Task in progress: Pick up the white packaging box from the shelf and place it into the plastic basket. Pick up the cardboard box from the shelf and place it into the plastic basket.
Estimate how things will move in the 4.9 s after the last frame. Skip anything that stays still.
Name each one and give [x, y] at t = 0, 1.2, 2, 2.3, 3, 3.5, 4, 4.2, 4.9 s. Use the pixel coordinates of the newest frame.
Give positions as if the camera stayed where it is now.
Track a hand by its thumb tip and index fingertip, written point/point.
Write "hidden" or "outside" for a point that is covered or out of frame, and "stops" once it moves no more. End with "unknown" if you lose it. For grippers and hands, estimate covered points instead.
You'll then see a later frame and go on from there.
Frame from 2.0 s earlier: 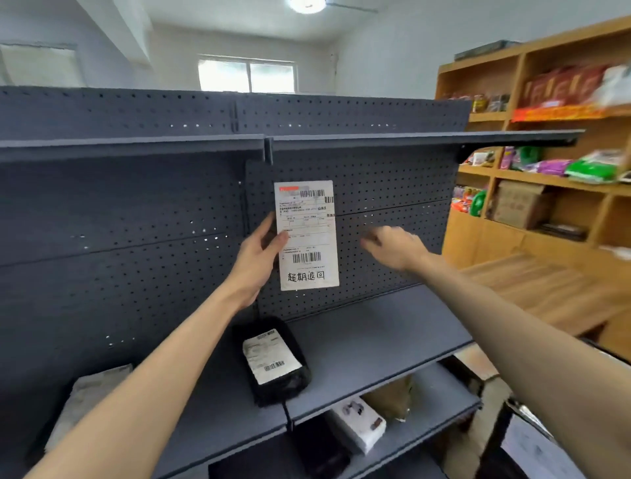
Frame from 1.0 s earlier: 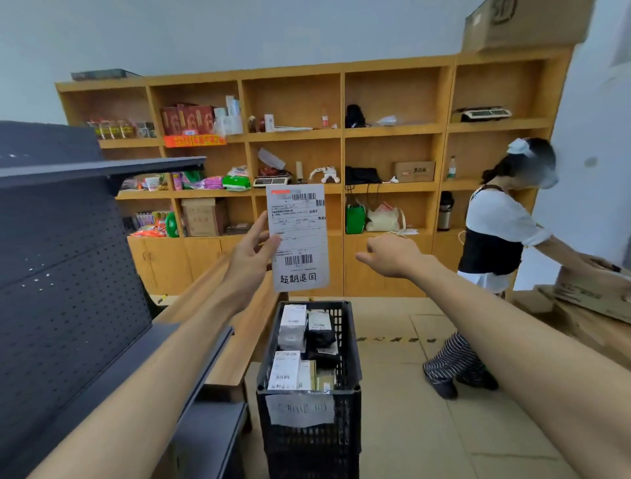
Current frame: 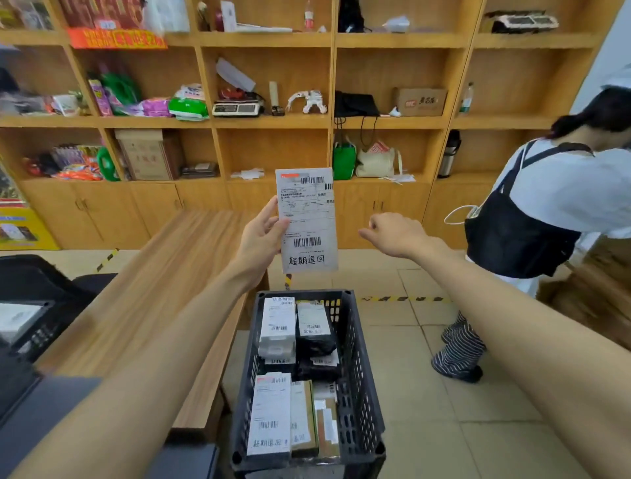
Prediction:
white box with orange-marked label: [307, 220] [334, 382] [330, 405] [331, 401] [333, 384] [333, 384] hidden hidden hidden
left hand: [288, 221]/[283, 194] [322, 386]/[327, 377] [322, 404]/[320, 403] [320, 402]/[320, 397] [287, 219]/[279, 228] [133, 286]/[114, 298] unknown
right hand: [359, 228]/[375, 236] [348, 378]/[342, 385] [341, 391]/[330, 403] [340, 391]/[339, 401] [311, 222]/[321, 230] [171, 261]/[178, 256] outside unknown

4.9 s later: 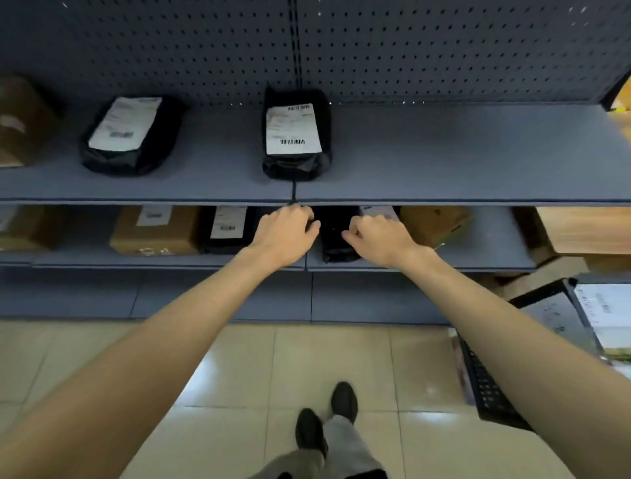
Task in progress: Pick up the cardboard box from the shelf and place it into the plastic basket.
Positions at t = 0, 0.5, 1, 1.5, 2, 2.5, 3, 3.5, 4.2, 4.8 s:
black plastic parcel with shipping label: [337, 233] [337, 233] [336, 228] [332, 246] [330, 240] [314, 242] [326, 251] [327, 252] [328, 257] [314, 233]
left hand: [318, 220]/[312, 219] [331, 244]/[326, 239] [332, 239]/[326, 228] [326, 261]/[316, 251] [327, 252]/[329, 258] [301, 255]/[303, 238] [312, 254]/[313, 250] [312, 261]/[314, 253] [312, 270]/[312, 255] [304, 242]/[304, 233]
right hand: [344, 230]/[356, 240] [356, 244]/[362, 248] [346, 235]/[354, 235] [347, 256]/[349, 255] [336, 253]/[339, 247] [337, 250]/[332, 251] [340, 250]/[338, 255] [341, 261]/[341, 256] [342, 273]/[343, 259] [325, 243]/[326, 232]

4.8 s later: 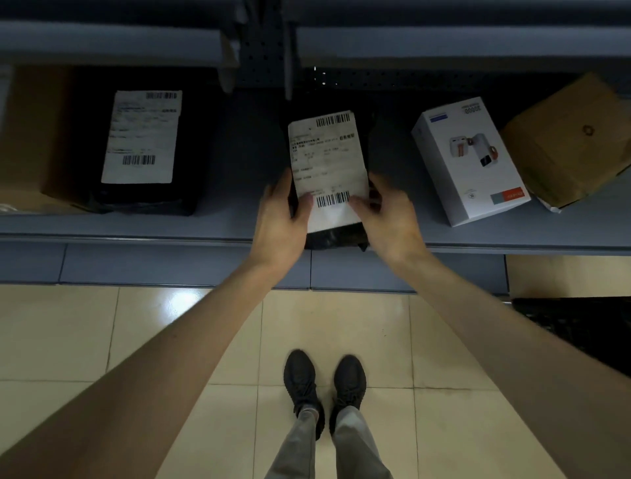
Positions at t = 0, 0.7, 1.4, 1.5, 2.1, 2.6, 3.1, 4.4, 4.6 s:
black plastic parcel with shipping label: [328, 173] [313, 151] [314, 156] stops
white power bank box with hang tab: [470, 161] [470, 161] [470, 161] [470, 161] [470, 178] [474, 205] [477, 191] [455, 209] [458, 209]
left hand: [307, 195]/[307, 171] [290, 170]/[280, 150] [465, 192]/[436, 167] [481, 193]/[455, 170] [465, 223]/[447, 180] [460, 248]/[443, 207] [489, 224]/[468, 237] [431, 231]/[422, 205] [443, 231]/[430, 203]
right hand: [354, 197]/[355, 172] [339, 176]/[349, 158] [507, 179]/[522, 161] [523, 178]/[538, 166] [481, 217]/[491, 212] [499, 233]/[498, 234] [505, 215]/[498, 201] [485, 228]/[476, 220] [488, 229]/[480, 219]

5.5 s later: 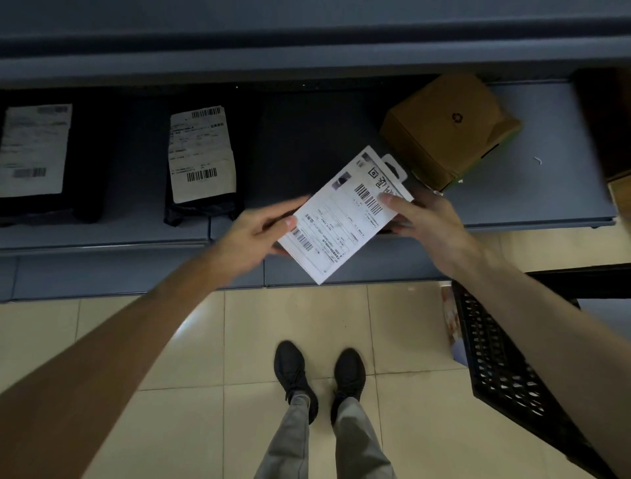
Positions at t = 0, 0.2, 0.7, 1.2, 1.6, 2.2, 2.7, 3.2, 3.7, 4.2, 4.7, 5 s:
white power bank box with hang tab: [343, 214] [345, 210] [340, 199] [328, 195] [342, 216] [385, 311] hidden hidden hidden hidden hidden hidden
left hand: [290, 221]/[305, 197] [291, 207]/[304, 186] [334, 244]/[327, 237] [304, 214]/[310, 203] [311, 219]/[317, 200] [328, 323]/[338, 262] unknown
right hand: [380, 200]/[385, 192] [386, 204]/[381, 194] [376, 229]/[367, 225] [382, 203]/[376, 205] [367, 217]/[358, 204] [452, 315]/[423, 262] unknown

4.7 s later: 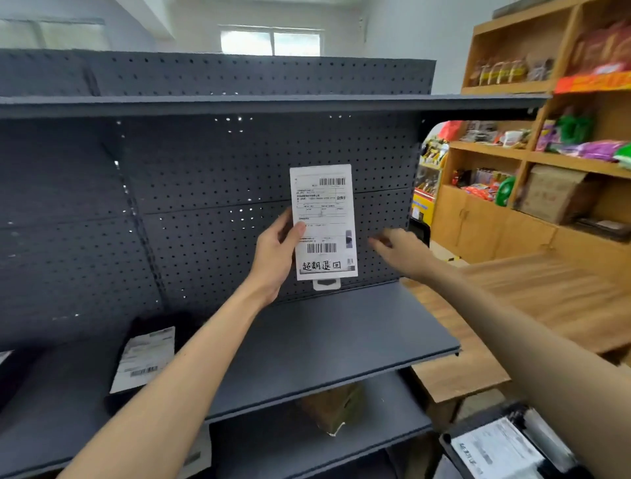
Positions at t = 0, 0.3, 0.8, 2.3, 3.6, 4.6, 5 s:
white power bank box with hang tab: [323, 222] [430, 224] outside outside outside outside outside
left hand: [300, 227]/[302, 209] [404, 223]/[413, 214] [604, 260]/[622, 235] [612, 464]/[625, 467] [585, 477]/[582, 478] [506, 280]/[497, 274] [376, 291]/[365, 283]
right hand: [369, 239]/[375, 251] [490, 257]/[513, 269] outside outside outside [533, 282]/[533, 281] [397, 285]/[400, 283]

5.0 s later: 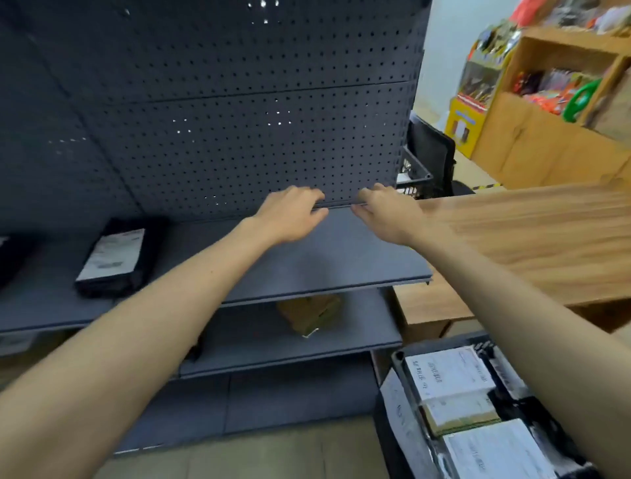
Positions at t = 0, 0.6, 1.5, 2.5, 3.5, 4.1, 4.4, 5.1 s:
brown cardboard box with green sides: [309, 313] [309, 313] [309, 313] [304, 304] [293, 333] [291, 322] stops
left hand: [325, 207]/[321, 198] [239, 278]/[239, 258] [271, 337]/[269, 325] [297, 326]/[290, 333] [274, 350]/[274, 352] [269, 323]/[271, 325] [266, 318]/[268, 327] [274, 332]/[271, 323]
right hand: [354, 203]/[363, 202] [274, 270]/[287, 260] [298, 331]/[307, 329] [327, 304]/[332, 300] [314, 339]/[321, 338] [309, 320]/[314, 326] [308, 309]/[312, 318] [307, 329]/[312, 320]

